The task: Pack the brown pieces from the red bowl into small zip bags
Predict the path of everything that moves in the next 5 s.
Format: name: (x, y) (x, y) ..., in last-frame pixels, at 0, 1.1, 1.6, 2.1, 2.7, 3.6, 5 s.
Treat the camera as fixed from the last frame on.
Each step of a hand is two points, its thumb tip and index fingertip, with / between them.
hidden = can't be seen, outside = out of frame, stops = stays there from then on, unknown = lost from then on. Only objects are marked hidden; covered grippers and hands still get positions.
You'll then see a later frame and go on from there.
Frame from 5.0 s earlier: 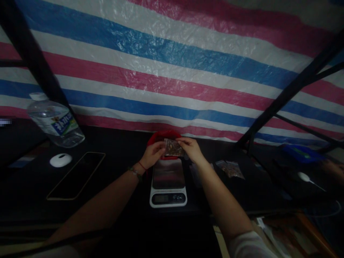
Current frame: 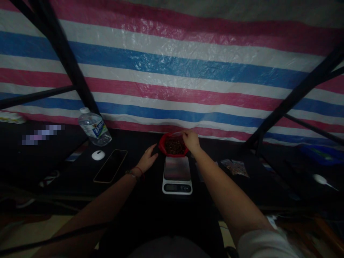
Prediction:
small clear zip bag: (177, 135) (178, 141) (178, 139) (185, 143) (209, 171) (213, 170) (213, 170)
left hand: (158, 154)/(157, 144) (180, 148)/(174, 131) (177, 147)/(171, 132) (181, 146)/(180, 144) (173, 155)/(173, 153) (160, 164)/(161, 163) (166, 150)/(166, 150)
right hand: (184, 134)/(180, 134) (182, 137)/(181, 139) (180, 137)/(179, 137) (191, 144)/(189, 141) (218, 180)/(214, 169) (224, 178)/(221, 173) (229, 164)/(230, 162)

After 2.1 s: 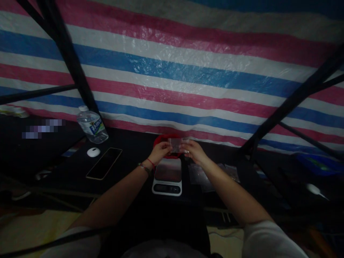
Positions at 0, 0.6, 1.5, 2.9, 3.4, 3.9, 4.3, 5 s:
small clear zip bag: (177, 145) (200, 175) (203, 174) (203, 174) hidden hidden hidden hidden
small clear zip bag: (220, 169) (220, 169) (220, 169) (224, 168) (183, 152) (168, 144) (167, 148) (165, 151)
left hand: (173, 148)/(172, 147) (165, 157)/(166, 155) (152, 166)/(153, 165) (158, 152)/(159, 152) (170, 147)/(172, 140) (166, 144)/(164, 145) (168, 150)/(168, 149) (167, 149)/(166, 151)
right hand: (182, 147)/(181, 144) (208, 185)/(206, 174) (214, 182)/(212, 177) (221, 170)/(222, 167) (186, 149)/(184, 149) (175, 148)/(174, 146) (168, 154)/(167, 146) (167, 155)/(165, 149)

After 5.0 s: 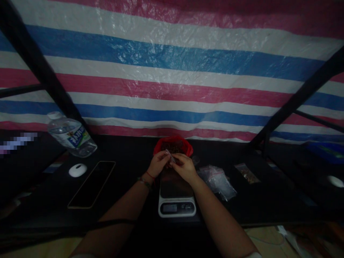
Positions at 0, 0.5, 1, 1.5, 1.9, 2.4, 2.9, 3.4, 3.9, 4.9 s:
small clear zip bag: (169, 158) (173, 161) (176, 159) (174, 156) (177, 149) (176, 150) (180, 151) (180, 149) (183, 148) (185, 146)
left hand: (171, 156)/(170, 158) (174, 159)/(174, 162) (170, 162)/(171, 164) (166, 156)/(169, 158) (165, 151)/(165, 150) (166, 152)/(167, 146) (164, 153)/(164, 148) (164, 154)/(165, 147) stops
right hand: (172, 163)/(170, 155) (176, 160)/(172, 159) (181, 158)/(181, 161) (180, 155)/(179, 148) (184, 151)/(184, 150) (184, 152)/(184, 149) (190, 150)/(187, 149) (189, 151)/(187, 150) (193, 149)/(192, 146) (195, 147)/(195, 146)

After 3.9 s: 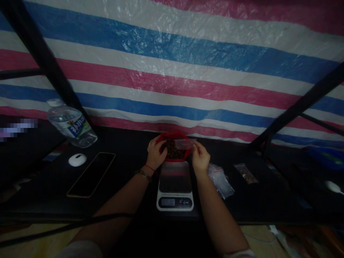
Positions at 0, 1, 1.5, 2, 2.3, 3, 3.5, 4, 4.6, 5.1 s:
small clear zip bag: (184, 144) (186, 143) (186, 141) (225, 182) (220, 182) (226, 185) stops
small clear zip bag: (246, 173) (246, 173) (246, 173) (246, 173) (246, 173) (244, 170) (186, 151) (174, 145) (172, 154) (175, 157)
left hand: (165, 148)/(166, 142) (167, 149)/(168, 141) (168, 149)/(168, 141) (167, 148)/(169, 142) (167, 149)/(168, 142) (167, 148)/(169, 142) (170, 151)/(172, 141) (171, 149)/(171, 149) (173, 152)/(173, 156) (174, 155)/(174, 158)
right hand: (194, 146)/(193, 142) (196, 144)/(196, 143) (193, 145)/(193, 141) (235, 188)/(228, 179) (225, 190)/(222, 178) (243, 173)/(243, 169) (193, 151)/(188, 147) (178, 152)/(175, 147) (174, 156)/(171, 151) (177, 155)/(175, 157)

